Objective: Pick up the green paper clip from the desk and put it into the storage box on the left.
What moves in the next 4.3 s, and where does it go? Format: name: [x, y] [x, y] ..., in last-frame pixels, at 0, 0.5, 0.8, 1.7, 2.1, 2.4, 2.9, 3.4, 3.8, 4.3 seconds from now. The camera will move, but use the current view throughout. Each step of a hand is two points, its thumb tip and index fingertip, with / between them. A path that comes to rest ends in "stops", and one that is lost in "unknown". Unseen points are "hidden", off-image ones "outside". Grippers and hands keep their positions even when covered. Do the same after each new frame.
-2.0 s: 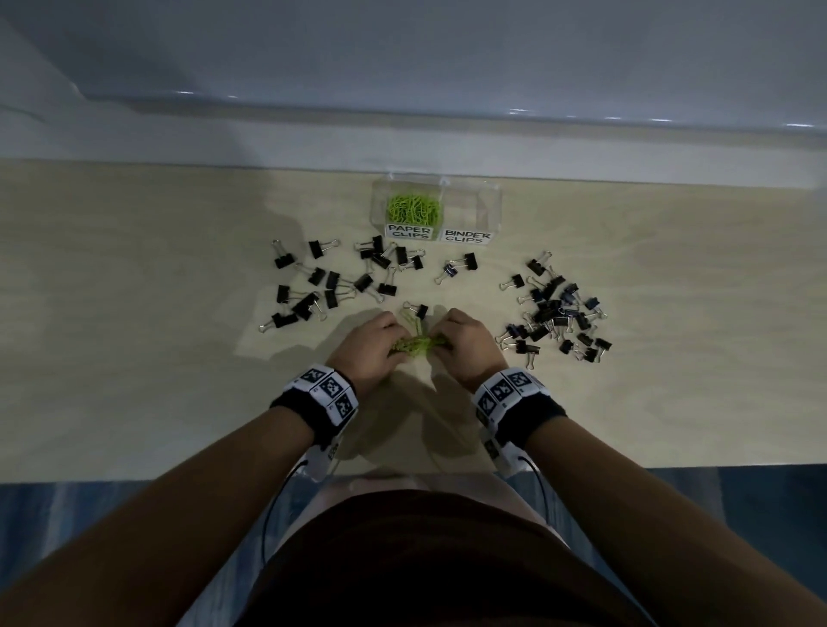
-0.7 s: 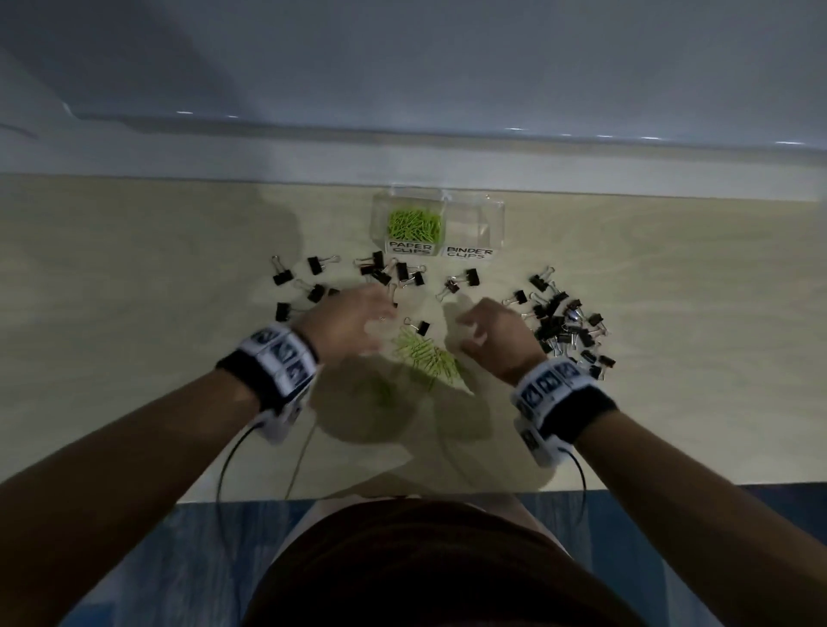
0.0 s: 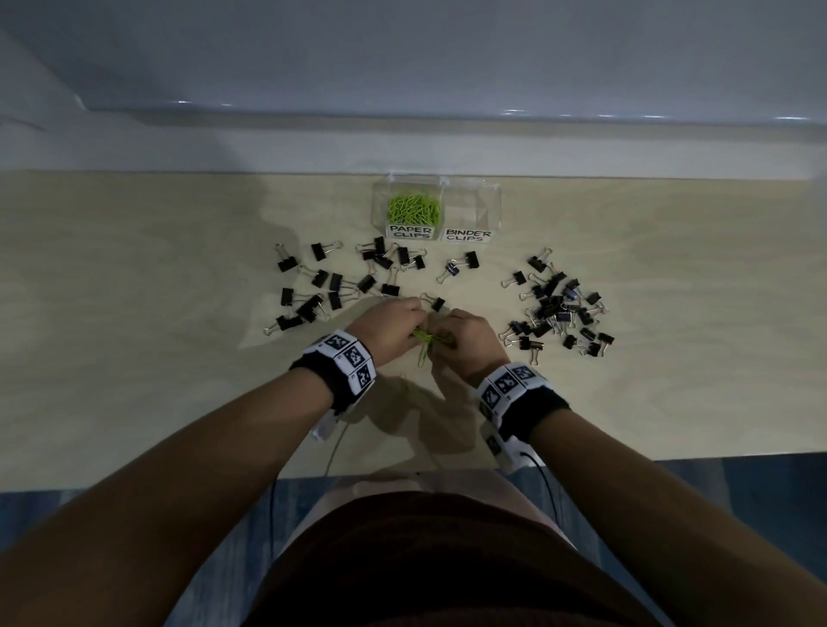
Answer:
bunch of green paper clips: [425, 339] [426, 337] [426, 337] [426, 337] [426, 337] [424, 335] [428, 333] [420, 205] hidden hidden
left hand: [420, 337]/[423, 325] [419, 266]/[417, 263] [402, 203]/[401, 210] [399, 340]/[416, 310] [385, 381]/[365, 324] [419, 365]/[415, 316] [414, 333]/[410, 332] [406, 216]/[402, 219] [413, 258]/[415, 253] [418, 366]/[411, 340]
right hand: [438, 351]/[427, 336] [450, 259]/[450, 254] [434, 191]/[420, 187] [474, 347]/[453, 329] [440, 370]/[458, 330] [427, 360]/[426, 331] [450, 341]/[441, 343] [439, 204]/[434, 206] [448, 249]/[434, 255] [449, 357]/[436, 331]

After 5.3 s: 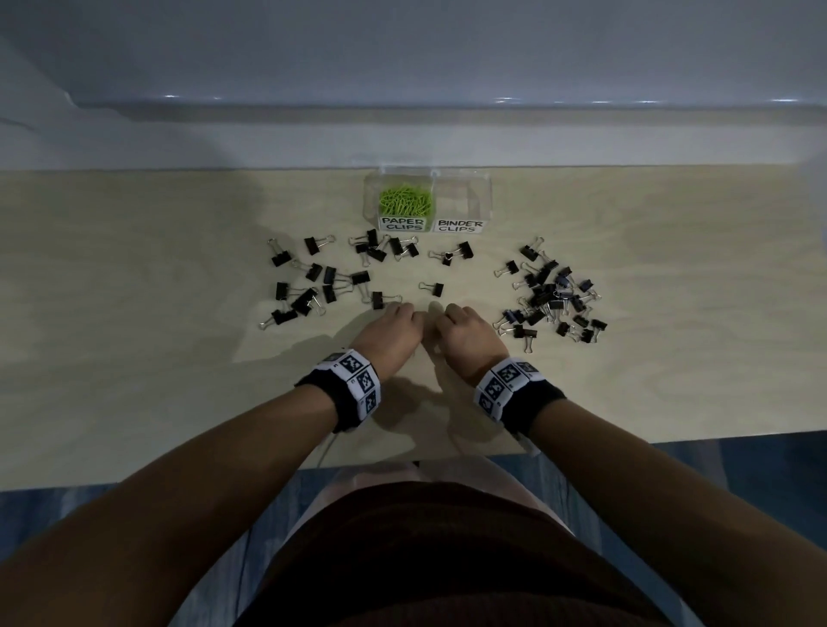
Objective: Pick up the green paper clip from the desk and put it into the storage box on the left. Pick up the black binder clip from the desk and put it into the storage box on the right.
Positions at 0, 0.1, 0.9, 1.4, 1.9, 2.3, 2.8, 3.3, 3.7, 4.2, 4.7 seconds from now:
black binder clip: [377, 300] [377, 300] [377, 300] [377, 300] [377, 300] [377, 300] [377, 300] [377, 300] [392, 309] [409, 265] hidden
left hand: [403, 331]/[415, 312] [401, 325]/[409, 312] [403, 289]/[414, 279] [408, 303]/[411, 306] [358, 191]/[357, 192] [335, 269]/[308, 250] [385, 296]/[393, 277] [402, 285]/[407, 272] [394, 318]/[398, 305] [420, 284]/[421, 274] [457, 181]/[454, 167]
right hand: [444, 353]/[446, 338] [449, 336]/[447, 324] [444, 227]/[440, 218] [549, 308]/[582, 279] [475, 300]/[486, 264] [499, 264]/[511, 241] [459, 290]/[451, 281] [435, 278]/[432, 275] [450, 298]/[433, 292] [463, 273]/[462, 268] [478, 194]/[478, 182]

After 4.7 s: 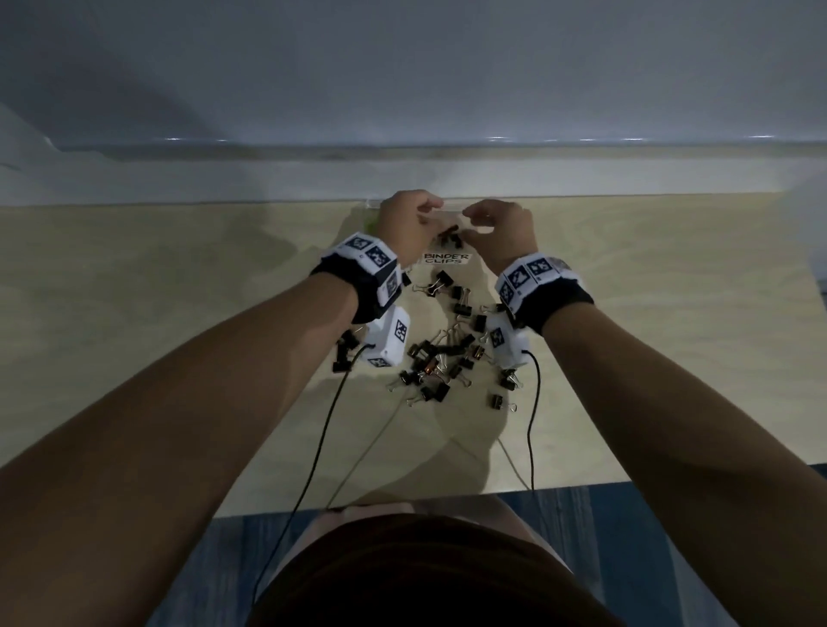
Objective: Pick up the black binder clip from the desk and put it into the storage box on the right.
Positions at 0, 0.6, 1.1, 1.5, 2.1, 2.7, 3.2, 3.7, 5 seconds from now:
left hand: [444, 217]/[441, 202] [384, 320]/[370, 266] [366, 310]/[367, 313] [397, 297]/[398, 296] [442, 206]/[440, 200] [390, 322]/[391, 311] [375, 328]/[377, 312] [376, 300]/[378, 289] [458, 215]/[458, 210]
right hand: [465, 228]/[466, 216] [459, 306]/[437, 288] [466, 312]/[464, 309] [471, 294]/[464, 288] [482, 241]/[468, 218] [453, 313]/[442, 305] [459, 332]/[461, 329] [431, 296]/[427, 293] [432, 311]/[418, 304]

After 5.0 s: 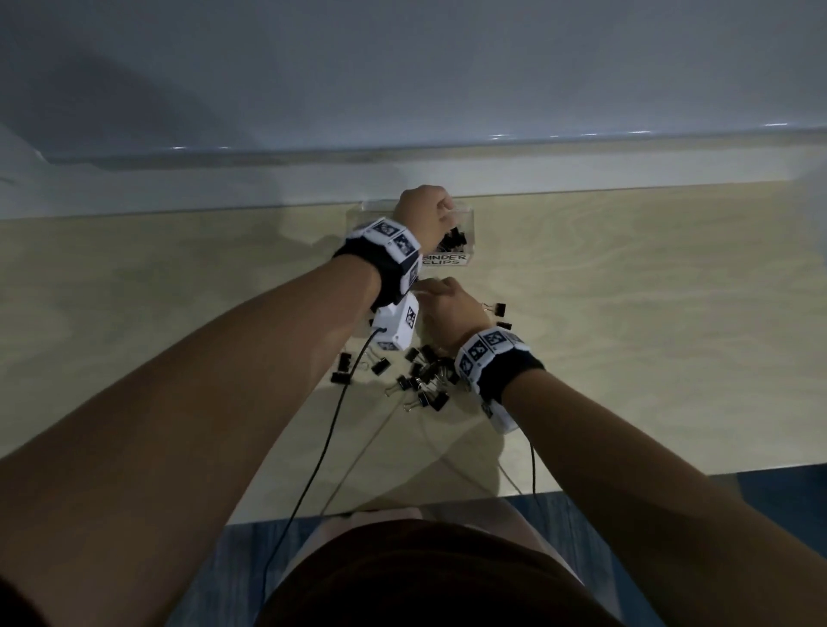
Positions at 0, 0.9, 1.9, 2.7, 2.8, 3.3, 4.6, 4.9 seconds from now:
black binder clip: [398, 289] [398, 289] [398, 289] [398, 289] [398, 289] [431, 294] hidden hidden
black binder clip: [500, 309] [500, 309] [500, 309] [501, 311] [499, 313] [515, 322] hidden hidden
left hand: [451, 216]/[450, 212] [377, 333]/[373, 323] [429, 227]/[430, 226] [383, 291]/[392, 281] [387, 297]/[391, 277] [428, 287]/[426, 279] [433, 330]/[442, 316] [439, 358]/[451, 342]
right hand: [428, 314]/[414, 307] [410, 322]/[411, 323] [480, 240]/[470, 238] [496, 315]/[495, 315] [495, 316]/[493, 311] [514, 317]/[501, 317] [493, 337]/[481, 333] [483, 342]/[482, 339]

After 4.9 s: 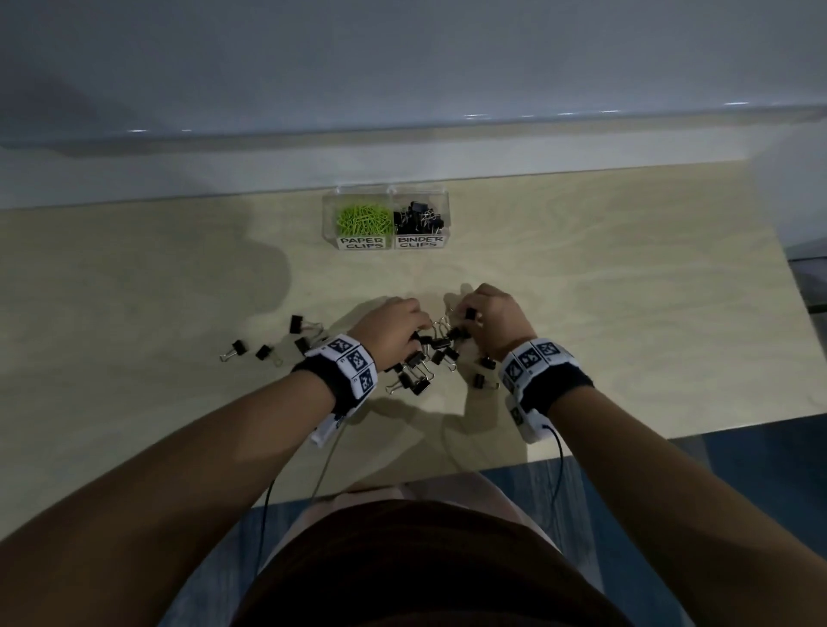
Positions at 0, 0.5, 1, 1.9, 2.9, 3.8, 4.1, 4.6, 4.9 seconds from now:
black binder clip: hidden hidden hidden hidden hidden hidden [477, 335] [484, 322] [499, 350]
left hand: [419, 338]/[430, 322] [416, 372]/[439, 357] [404, 365]/[420, 347] [415, 215]/[409, 215] [410, 330]/[414, 321] [415, 205]/[416, 203] [398, 290]/[404, 277] [382, 345]/[387, 336] [378, 366]/[382, 357]
right hand: [462, 322]/[461, 319] [476, 330]/[461, 319] [465, 321]/[460, 301] [438, 215]/[436, 207] [435, 340]/[437, 332] [442, 202]/[440, 201] [491, 275]/[472, 267] [485, 328]/[477, 327] [497, 355]/[490, 356]

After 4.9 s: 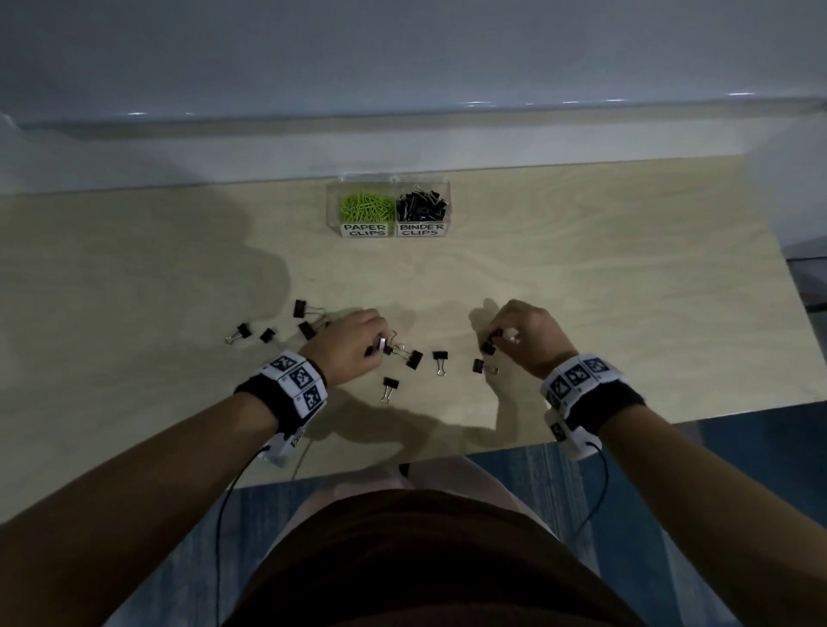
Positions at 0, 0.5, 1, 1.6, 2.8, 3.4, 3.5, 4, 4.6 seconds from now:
black binder clip: [478, 366] [478, 366] [478, 366] [478, 366] [481, 359] [437, 196] hidden hidden hidden
black binder clip: [415, 359] [415, 359] [415, 359] [415, 359] hidden [420, 194] hidden hidden hidden
black binder clip: [390, 383] [390, 383] [390, 383] [390, 383] [393, 375] [421, 195] hidden hidden hidden
black binder clip: [441, 356] [441, 356] [441, 356] [441, 356] [441, 356] [441, 356] [441, 356] [441, 355] [361, 323]
black binder clip: [499, 335] [488, 338] [452, 233] hidden hidden hidden hidden hidden hidden
black binder clip: [329, 331] [329, 331] [329, 331] [329, 331] [329, 331] [329, 331] [329, 331] [327, 331] [334, 349]
left hand: [380, 349]/[384, 341] [384, 347]/[390, 344] [397, 284]/[393, 281] [412, 322]/[414, 310] [400, 381]/[396, 376] [415, 199]/[408, 201] [425, 179]/[413, 184] [329, 346]/[335, 318] [332, 349]/[337, 341]
right hand: [497, 340]/[489, 341] [494, 344]/[485, 341] [453, 244]/[451, 233] [484, 306]/[478, 304] [480, 378]/[477, 373] [438, 201]/[439, 195] [430, 183]/[432, 179] [427, 356]/[438, 347] [384, 351]/[368, 342]

